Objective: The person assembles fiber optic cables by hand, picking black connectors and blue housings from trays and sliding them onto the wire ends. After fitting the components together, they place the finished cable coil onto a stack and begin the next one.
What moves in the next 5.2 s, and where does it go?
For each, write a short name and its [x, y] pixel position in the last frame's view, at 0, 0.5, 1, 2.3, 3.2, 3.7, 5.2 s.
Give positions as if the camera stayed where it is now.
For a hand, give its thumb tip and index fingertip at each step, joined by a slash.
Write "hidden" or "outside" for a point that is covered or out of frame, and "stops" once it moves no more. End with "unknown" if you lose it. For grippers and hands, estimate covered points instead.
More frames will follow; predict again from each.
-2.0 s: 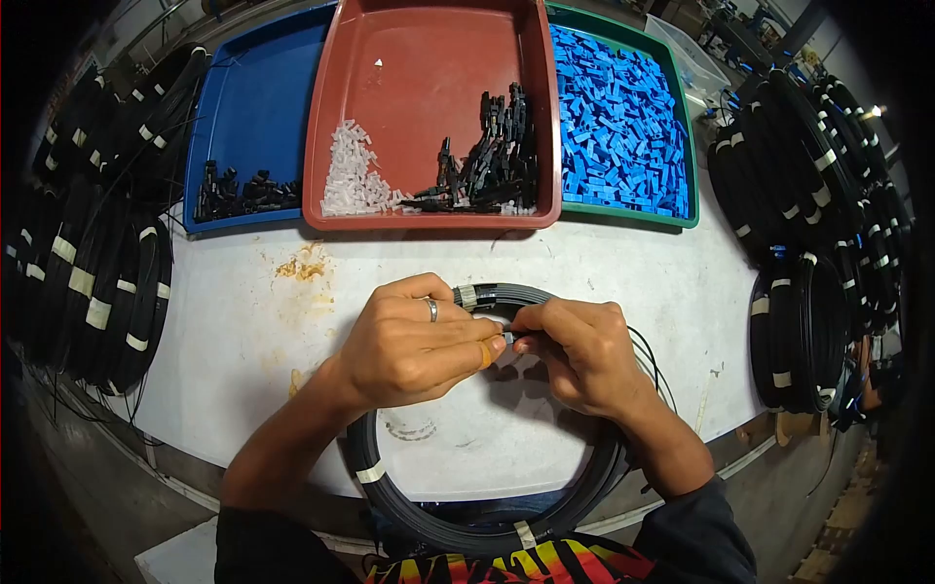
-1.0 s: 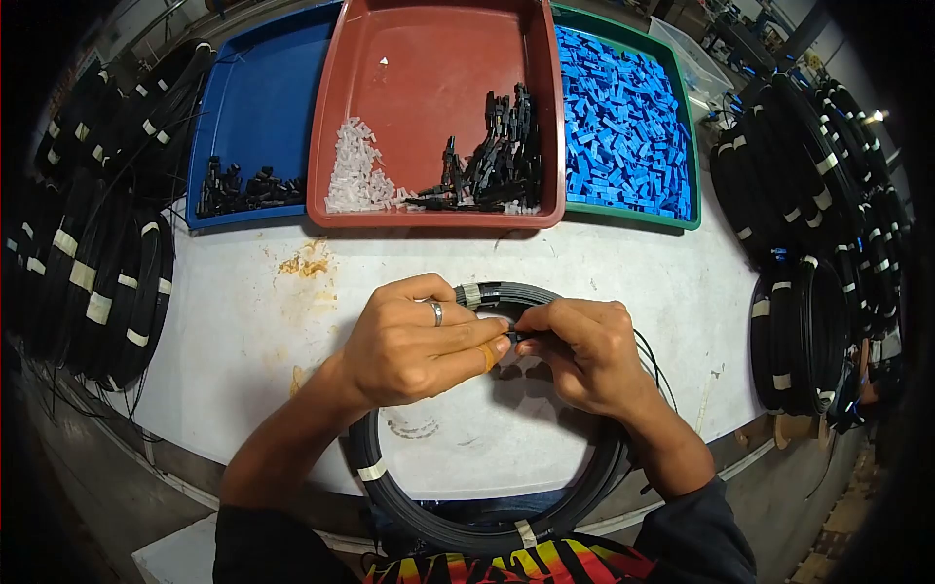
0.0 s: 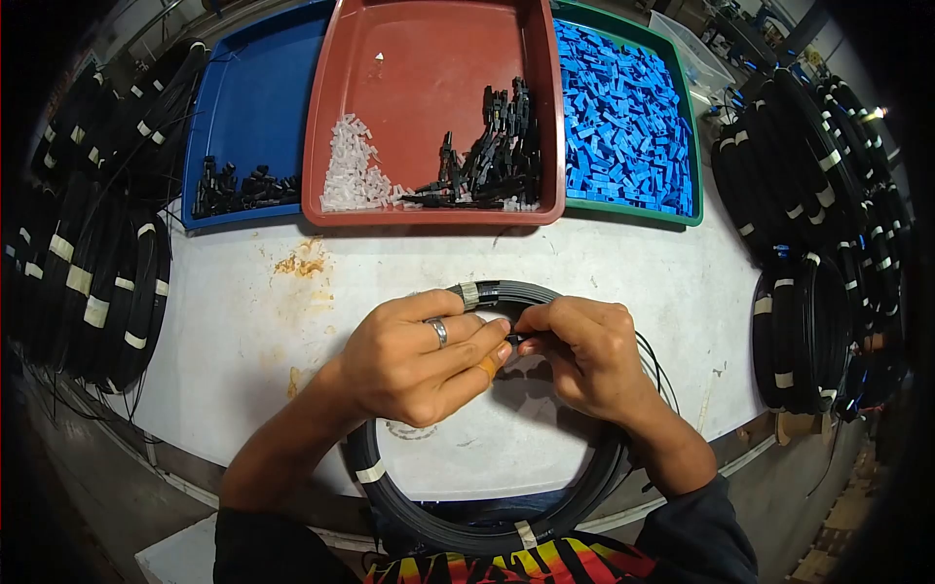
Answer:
black cable coil with blue connectors: [491, 418] [492, 418] [495, 417] [496, 425] [475, 427] [429, 511] [530, 436]
left hand: [494, 349]/[489, 352] [494, 343]/[483, 344] [498, 349]/[494, 351] [486, 357]/[492, 315] [432, 578]/[350, 493] [274, 525]/[220, 445] [391, 475]/[374, 424]
right hand: [532, 339]/[530, 326] [527, 337]/[524, 320] [531, 344]/[527, 328] [529, 340]/[528, 311] [548, 309]/[546, 246] unknown

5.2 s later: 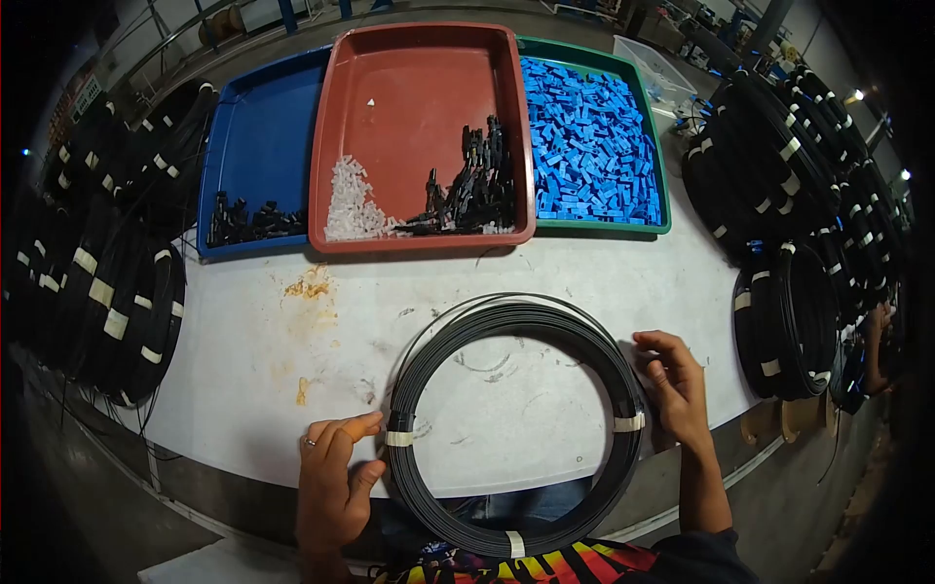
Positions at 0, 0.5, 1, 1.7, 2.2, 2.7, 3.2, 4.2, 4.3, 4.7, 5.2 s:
black cable coil with blue connectors: [514, 428] [515, 428] [512, 426] [516, 424] [525, 425] [684, 427] [838, 340] [820, 316] stops
left hand: [390, 467]/[374, 421] [384, 487]/[380, 410] [362, 454]/[362, 390] [378, 440]/[380, 403] [424, 451]/[388, 398] [597, 439]/[601, 345] [814, 282]/[821, 240] [811, 261]/[799, 212] [811, 265]/[783, 212] [811, 281]/[802, 242] [807, 277]/[806, 241]
right hand: [646, 366]/[641, 336] [635, 389]/[638, 369] [635, 381]/[637, 364] [609, 410]/[637, 351] [616, 447]/[644, 389] [729, 475]/[760, 432] [852, 396]/[869, 379] [834, 365]/[848, 348] [836, 365]/[850, 344] [840, 363]/[851, 340] [837, 362]/[843, 337]

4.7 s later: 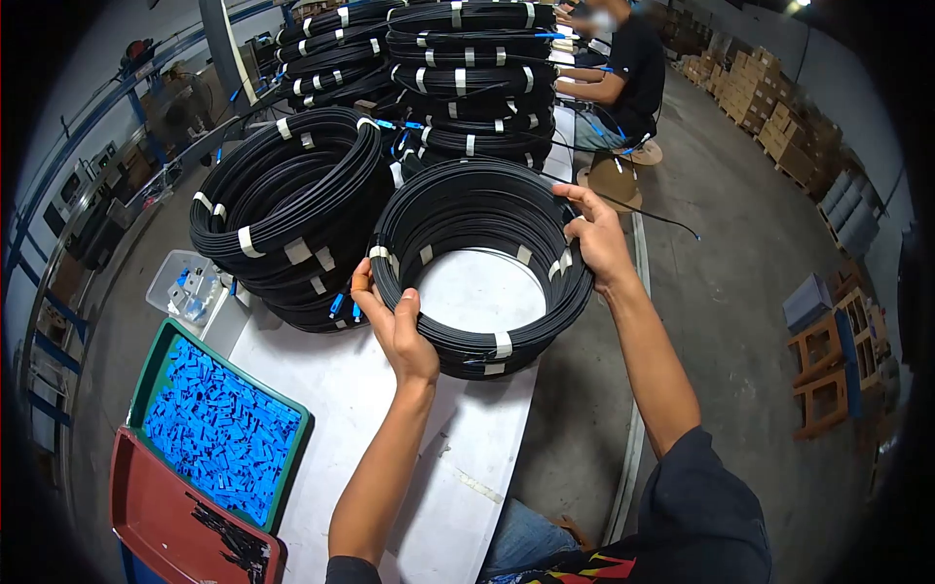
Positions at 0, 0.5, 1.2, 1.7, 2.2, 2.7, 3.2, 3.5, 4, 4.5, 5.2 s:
black cable coil with blue connectors: [481, 255] [483, 255] [475, 258] [475, 258] [475, 258] [479, 256] [480, 253] [477, 252] [477, 254] [476, 252] [457, 249]
short stack of black cable coils: [479, 293] [479, 293] [479, 293] [479, 293] [479, 293] [479, 293] [479, 293] [479, 293] [477, 290] [477, 289] [462, 285]
left hand: [411, 292]/[373, 257] [405, 292]/[374, 251] [279, 307]/[228, 288] [290, 265]/[277, 209] [286, 248]/[269, 194] [393, 281]/[358, 265] [397, 284]/[382, 257] [393, 275]/[380, 253] [393, 269]/[371, 238] [385, 268]/[368, 236] [349, 296]/[356, 259]
right hand: [566, 229]/[552, 189] [562, 230]/[539, 202] [406, 444]/[400, 404] [304, 310]/[361, 299] [310, 340]/[338, 313] [649, 262]/[618, 246] [576, 224]/[556, 202] [575, 221]/[553, 198] [604, 253]/[568, 225] [599, 266]/[559, 243] [580, 259]/[545, 238]

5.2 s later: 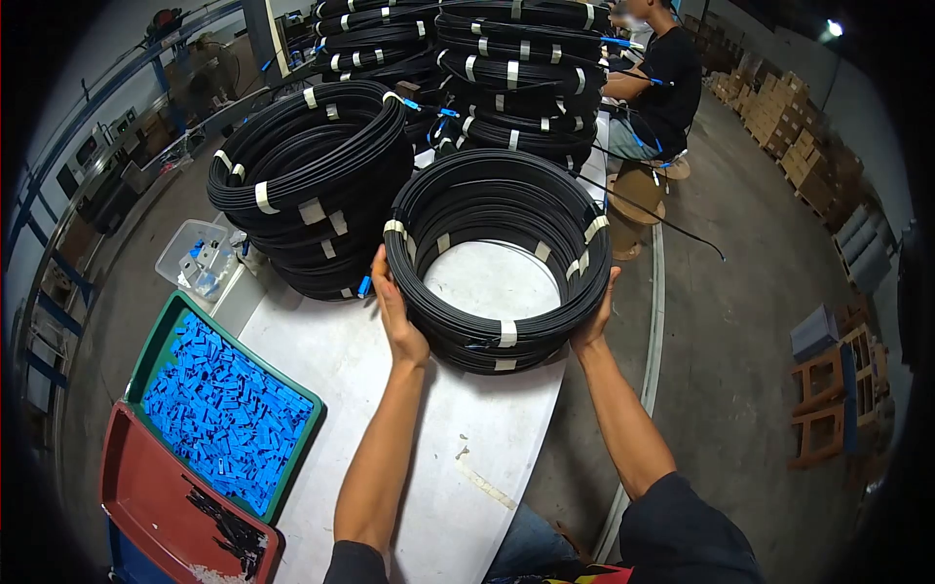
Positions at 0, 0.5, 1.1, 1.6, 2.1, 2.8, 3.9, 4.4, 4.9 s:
black cable coil with blue connectors: [498, 247] [494, 246] [494, 245] [471, 287] stops
left hand: [380, 285]/[387, 246] [371, 285]/[391, 263] [370, 294]/[394, 254] [358, 344]/[373, 310] outside unknown
right hand: [617, 269]/[582, 244] [615, 269]/[576, 245] [615, 271]/[579, 246] [608, 294]/[612, 271] outside unknown

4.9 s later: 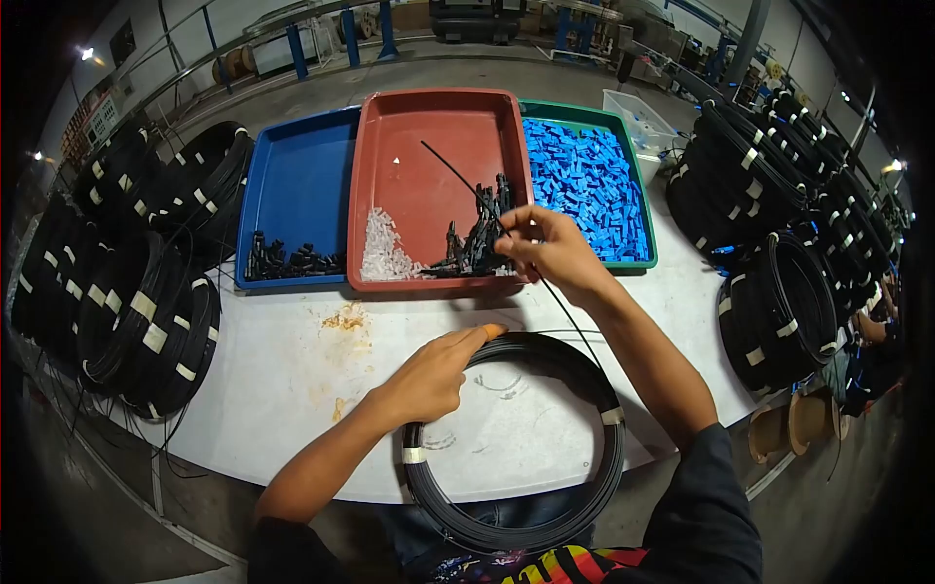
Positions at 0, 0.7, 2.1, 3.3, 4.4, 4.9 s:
black cable coil with bare ends: [513, 442] [472, 432] [418, 381] [484, 411] [472, 412] [461, 414]
small black connector: hidden hidden hidden [423, 269] [447, 285] hidden
left hand: [452, 376]/[499, 329] [494, 349]/[548, 329] [330, 296]/[334, 286] [424, 285]/[412, 266] [444, 294]/[444, 278] [275, 243]/[283, 231]
right hand: [498, 245]/[500, 229] [456, 241]/[461, 241] [460, 327]/[459, 321] [523, 289]/[523, 283] [516, 307]/[519, 301] [519, 300]/[526, 301]

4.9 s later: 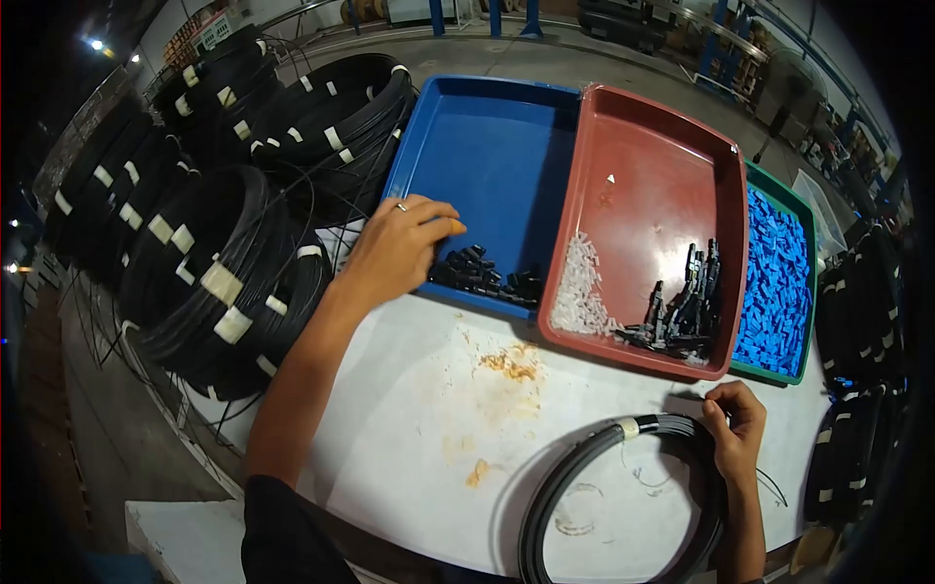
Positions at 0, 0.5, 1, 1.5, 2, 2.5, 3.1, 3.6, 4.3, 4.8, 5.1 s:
black cable coil with bare ends: [624, 518] [624, 509] [629, 515] [640, 524] [649, 524] [649, 521] [649, 524] [657, 526] [652, 525] [652, 518] [660, 513]
small black connector: hidden hidden [499, 242] [699, 380] [697, 403] [697, 407] [699, 424] stops
left hand: [439, 236]/[455, 224] [481, 268]/[484, 253] [490, 251]/[494, 237] [691, 391]/[694, 372] [689, 413]/[691, 400] [687, 415]/[694, 400] [688, 429]/[699, 413] [687, 426]/[691, 421] [685, 436]/[685, 435] [690, 413]/[694, 399] [686, 373]/[691, 328]
right hand: [706, 402]/[710, 404] [706, 402]/[713, 405] [706, 406]/[710, 404] [719, 402]/[718, 396] [726, 413]/[725, 414] [722, 420]/[721, 418] [708, 427]/[712, 422] [702, 433]/[713, 419] [697, 442]/[700, 431] [701, 435]/[704, 426] [699, 434]/[702, 426]

